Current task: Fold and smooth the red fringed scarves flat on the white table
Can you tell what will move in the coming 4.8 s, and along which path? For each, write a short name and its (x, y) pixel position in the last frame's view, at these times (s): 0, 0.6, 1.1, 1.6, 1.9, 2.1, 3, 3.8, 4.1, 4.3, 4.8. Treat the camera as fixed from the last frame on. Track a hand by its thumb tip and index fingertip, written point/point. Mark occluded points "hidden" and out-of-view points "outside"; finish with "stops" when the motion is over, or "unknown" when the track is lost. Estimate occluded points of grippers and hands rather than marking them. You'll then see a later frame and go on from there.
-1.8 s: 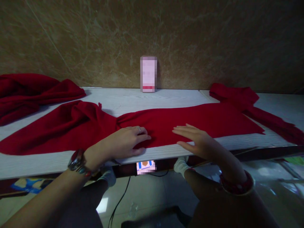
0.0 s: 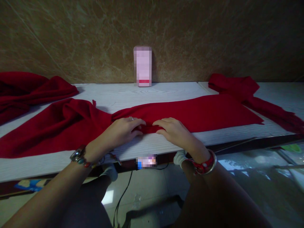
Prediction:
left hand: (141, 130)/(145, 125) (141, 130)/(145, 127) (141, 128)/(142, 128) (142, 133)/(146, 131) (143, 138)/(152, 133) (146, 144)/(155, 141) (148, 131)/(151, 122) (148, 136)/(150, 122) (148, 135)/(149, 123) (147, 135)/(149, 122) (154, 135)/(161, 126)
right hand: (156, 130)/(150, 126) (155, 130)/(153, 129) (156, 128)/(155, 130) (159, 129)/(157, 132) (160, 136)/(157, 138) (161, 136)/(156, 138) (161, 138)/(157, 140) (168, 135)/(160, 135) (168, 133)/(164, 137) (168, 132)/(165, 138) (170, 135)/(163, 139)

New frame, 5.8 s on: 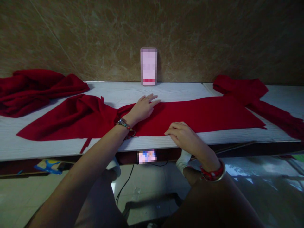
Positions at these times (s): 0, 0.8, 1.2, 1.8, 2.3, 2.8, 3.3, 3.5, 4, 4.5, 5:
left hand: (153, 108)/(160, 102) (144, 106)/(149, 107) (144, 110)/(145, 109) (138, 104)/(141, 102) (153, 111)/(154, 110) (155, 113)/(155, 108) (146, 108)/(142, 103) (149, 108)/(149, 100) (154, 110)/(149, 103) (158, 117)/(162, 111) (140, 104)/(138, 97)

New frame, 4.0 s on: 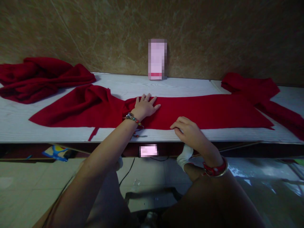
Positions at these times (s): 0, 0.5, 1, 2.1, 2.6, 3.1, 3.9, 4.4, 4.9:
left hand: (159, 104)/(155, 97) (164, 111)/(168, 106) (147, 97)/(144, 90) (161, 107)/(160, 100) unknown
right hand: (176, 127)/(170, 131) (176, 127)/(169, 131) (176, 127)/(169, 131) (168, 111)/(166, 103) (198, 109)/(198, 104) (172, 108)/(172, 101) (170, 121)/(168, 113) (190, 113)/(188, 106) (173, 115)/(170, 109)

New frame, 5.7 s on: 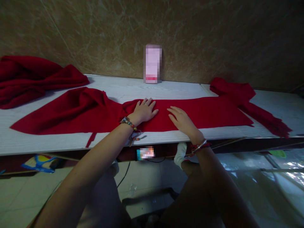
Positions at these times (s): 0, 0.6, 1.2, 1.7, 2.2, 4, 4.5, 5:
left hand: (157, 109)/(154, 102) (151, 121)/(151, 111) (117, 109)/(116, 104) (96, 104)/(103, 93) (71, 92)/(76, 83) unknown
right hand: (169, 114)/(166, 109) (169, 116)/(167, 108) (164, 115)/(159, 106) (151, 125)/(146, 116) (151, 125)/(147, 116) (152, 124)/(148, 115) (143, 125)/(137, 118) (130, 128)/(123, 125)

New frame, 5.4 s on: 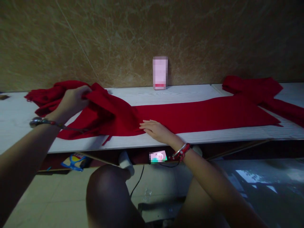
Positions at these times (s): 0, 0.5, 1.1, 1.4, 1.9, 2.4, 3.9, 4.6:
left hand: (90, 99)/(93, 95) (63, 113)/(75, 108) (105, 125)/(118, 122) (108, 133)/(118, 127) (121, 136)/(130, 128) (122, 128)/(130, 126) (143, 128)/(145, 129) (145, 128)/(144, 129)
right hand: (143, 130)/(136, 129) (143, 128)/(136, 128) (145, 130)/(138, 130) (145, 135)/(139, 135) (146, 135)/(139, 134) (153, 135)/(148, 130) (159, 128)/(156, 131) (156, 127)/(156, 129)

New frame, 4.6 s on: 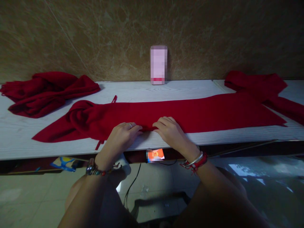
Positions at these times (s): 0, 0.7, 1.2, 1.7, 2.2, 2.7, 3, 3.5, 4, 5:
left hand: (141, 129)/(140, 129) (139, 130)/(141, 132) (139, 129)/(141, 129) (139, 130)/(141, 130) (133, 129)/(136, 129) (126, 129)/(131, 127) (124, 130)/(129, 130) (125, 131)/(129, 128) (124, 130)/(127, 130) (130, 138)/(135, 134)
right hand: (154, 127)/(153, 129) (155, 129)/(155, 132) (153, 128)/(154, 129) (149, 130)/(150, 132) (147, 128)/(149, 129) (145, 128)/(145, 132) (144, 129)/(145, 132) (139, 130)/(140, 131) (140, 128)/(141, 130) (140, 136)/(136, 138)

